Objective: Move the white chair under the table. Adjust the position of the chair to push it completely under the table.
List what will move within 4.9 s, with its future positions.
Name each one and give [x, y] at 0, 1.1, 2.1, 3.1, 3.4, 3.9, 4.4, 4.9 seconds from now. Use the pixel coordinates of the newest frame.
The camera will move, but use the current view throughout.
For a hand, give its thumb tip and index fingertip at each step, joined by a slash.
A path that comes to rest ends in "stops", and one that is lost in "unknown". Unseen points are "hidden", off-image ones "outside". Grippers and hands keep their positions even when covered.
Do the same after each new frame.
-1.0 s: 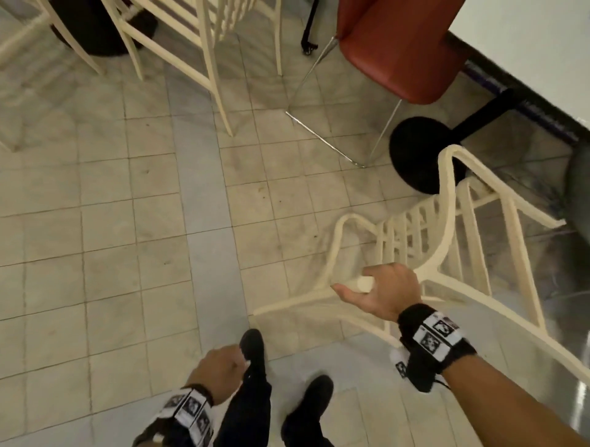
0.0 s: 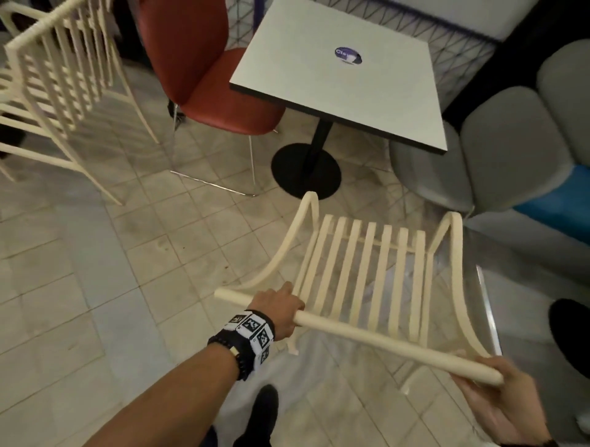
cream-white slatted armchair: [361, 281] [321, 270] [323, 217] [315, 169] [321, 154] [328, 142] stops
left hand: [295, 320]/[295, 313] [247, 310]/[241, 280] [219, 215]/[217, 227] [291, 194]/[268, 196] [300, 179]/[276, 183] [302, 165]/[281, 165] stops

